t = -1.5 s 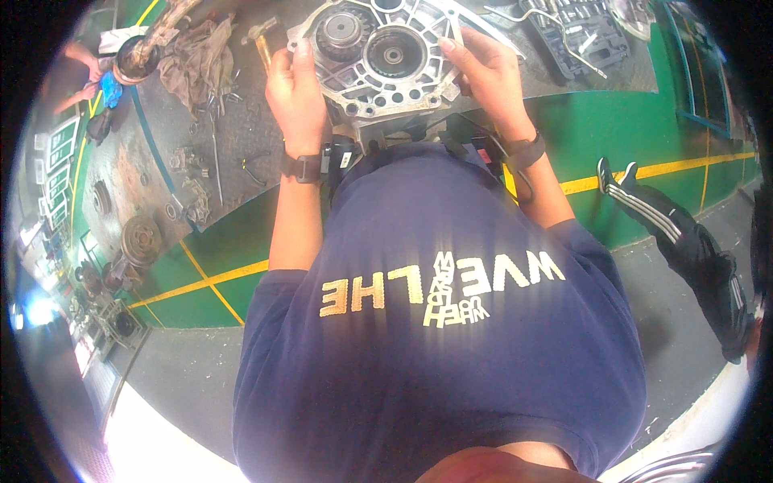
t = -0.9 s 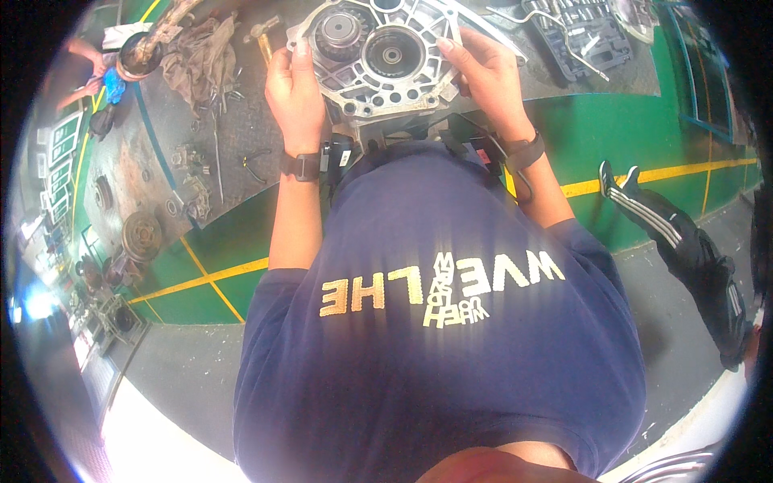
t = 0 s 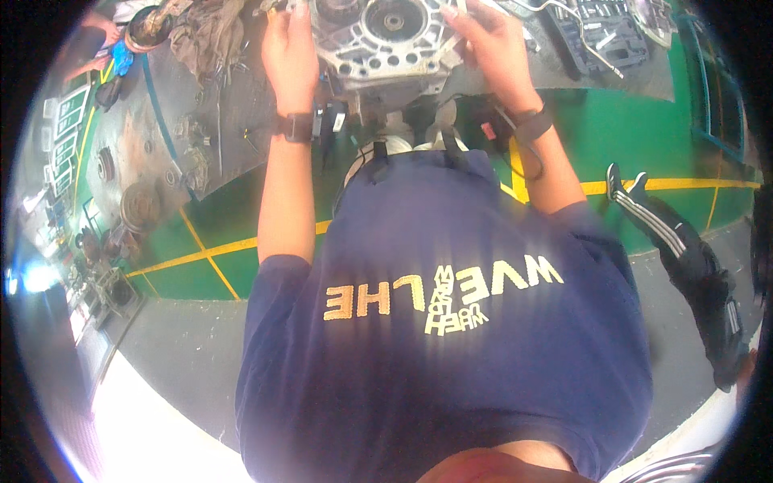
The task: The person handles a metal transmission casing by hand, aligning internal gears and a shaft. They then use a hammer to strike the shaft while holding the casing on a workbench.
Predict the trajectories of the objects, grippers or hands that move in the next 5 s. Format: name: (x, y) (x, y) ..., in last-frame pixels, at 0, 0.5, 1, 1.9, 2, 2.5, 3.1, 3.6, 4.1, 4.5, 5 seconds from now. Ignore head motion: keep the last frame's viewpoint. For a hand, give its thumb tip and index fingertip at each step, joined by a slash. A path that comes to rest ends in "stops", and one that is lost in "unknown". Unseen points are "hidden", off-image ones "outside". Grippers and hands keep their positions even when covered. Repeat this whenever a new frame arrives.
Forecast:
silver metal transmission casing: (380, 29) (331, 123) (331, 123) (331, 123) (331, 123) (331, 123) (374, 33) (371, 30) (369, 30) (368, 37) (360, 42)
left hand: (297, 18)/(306, 24) (234, 133)/(243, 119) (214, 205)/(218, 192) (232, 223)/(234, 213) (234, 220)/(236, 210) (245, 191)/(249, 179) (308, 38)/(296, 17) (299, 37)/(297, 14) (307, 41)/(295, 22) (309, 47)/(303, 26) (304, 46)/(291, 29)
right hand: (447, 19)/(443, 9) (570, 171)/(566, 153) (547, 212)/(546, 189) (498, 197)/(501, 175) (503, 198)/(505, 177) (528, 201)/(528, 181) (471, 25)/outside (480, 31)/(466, 4) (476, 20)/outside (491, 43)/(485, 14) (473, 34)/outside

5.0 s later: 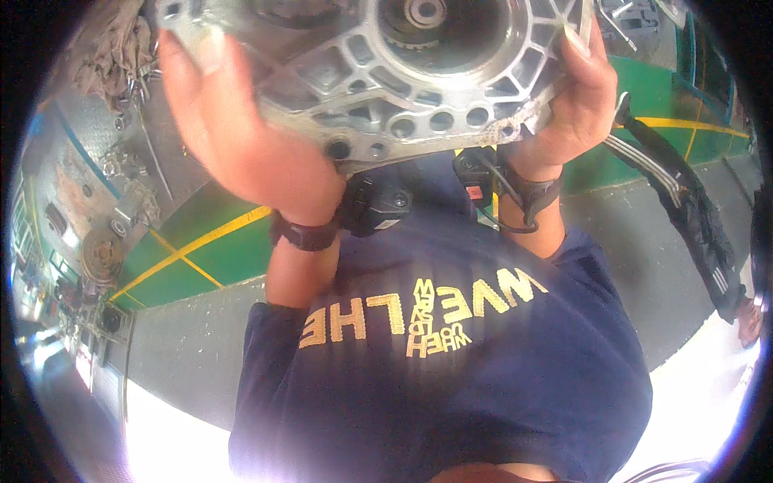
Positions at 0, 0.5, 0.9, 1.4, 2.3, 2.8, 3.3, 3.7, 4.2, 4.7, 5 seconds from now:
silver metal transmission casing: (386, 51) (466, 35) (490, 23) (402, 102) (395, 25) (410, 43) (413, 29) (403, 24) (411, 6) (402, 4) (403, 3)
left hand: (236, 55)/(201, 26) (239, 33)/(209, 3) (242, 31)/outside (250, 17)/outside outside outside outside outside outside stops
right hand: (592, 58)/outside (585, 55)/outside (560, 45)/outside (493, 2)/outside (468, 171)/(456, 176) (479, 163)/(468, 163) (474, 164)/(463, 163) (470, 173)/(460, 173) (471, 159)/(461, 159) stops

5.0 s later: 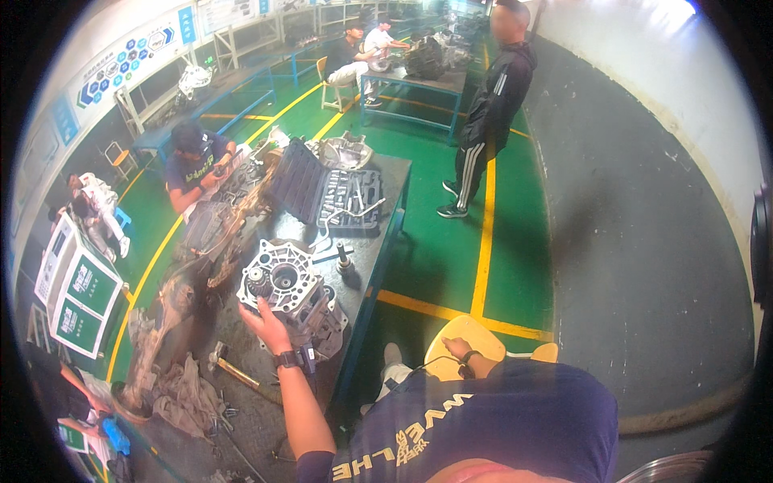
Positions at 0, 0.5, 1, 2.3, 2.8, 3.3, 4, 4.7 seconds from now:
left hand: (258, 301)/(240, 302) (258, 301)/(239, 303) (258, 301)/(240, 302) (235, 308)/(227, 307) (215, 309)/(207, 305) (234, 291)/(235, 285) (238, 301)/(240, 292) (239, 305)/(239, 299)
right hand: (441, 338)/(446, 348) (438, 337)/(444, 349) (444, 334)/(449, 343) (396, 269)/(405, 277) (308, 209)/(297, 219) (282, 248)/(274, 252) (288, 248)/(281, 252) (294, 252)/(287, 254)

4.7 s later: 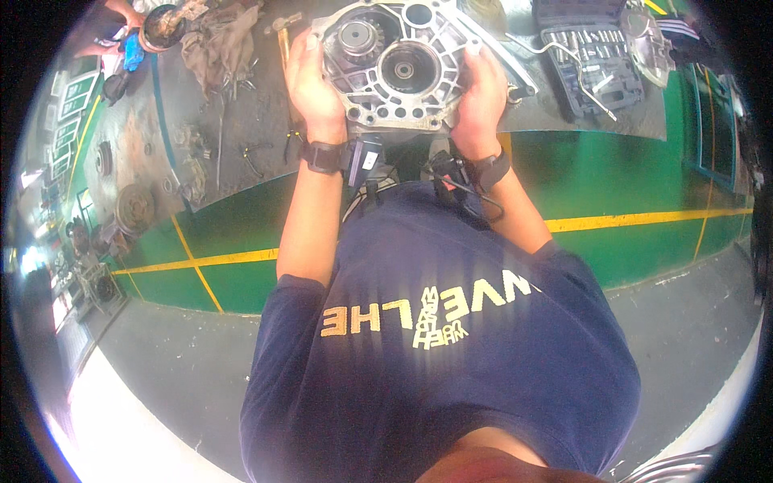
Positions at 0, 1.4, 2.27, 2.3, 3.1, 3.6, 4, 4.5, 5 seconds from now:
silver metal transmission casing: (393, 68) (389, 73) (390, 73) (390, 72) (396, 67) (393, 61) (398, 81) (405, 49) (405, 49)
left hand: (308, 42)/(323, 28) (309, 47)/(319, 31) (314, 50)/(326, 37) (313, 49)/(325, 37) (326, 42)/(332, 27) (326, 34)/(332, 23) (331, 45)/(331, 29) unknown
right hand: (471, 51)/(461, 36) (466, 46)/(456, 39) (458, 47)/(446, 36) (458, 48)/(446, 36) (463, 47)/(456, 34) (463, 40)/(459, 28) (458, 49)/(457, 32) (664, 98)/(695, 47) unknown

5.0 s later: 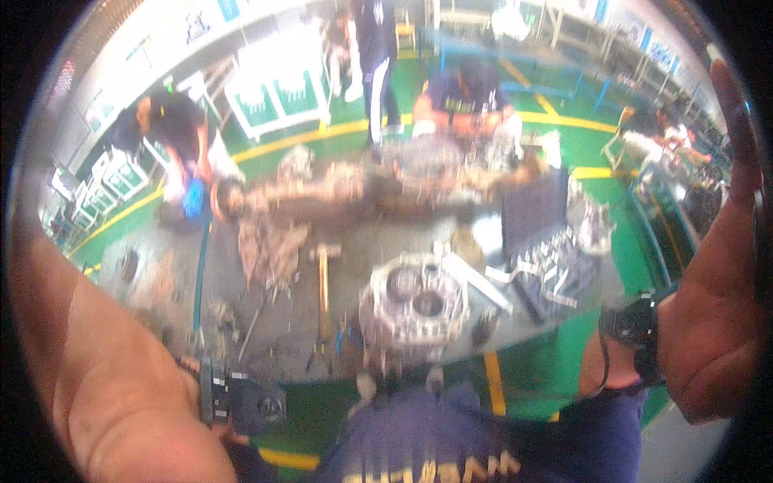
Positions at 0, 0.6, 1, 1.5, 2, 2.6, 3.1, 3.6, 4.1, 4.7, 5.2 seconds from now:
silver metal transmission casing: (415, 302) (415, 302) (415, 302) (415, 302) (427, 275) (420, 277) (426, 279) (425, 270) stops

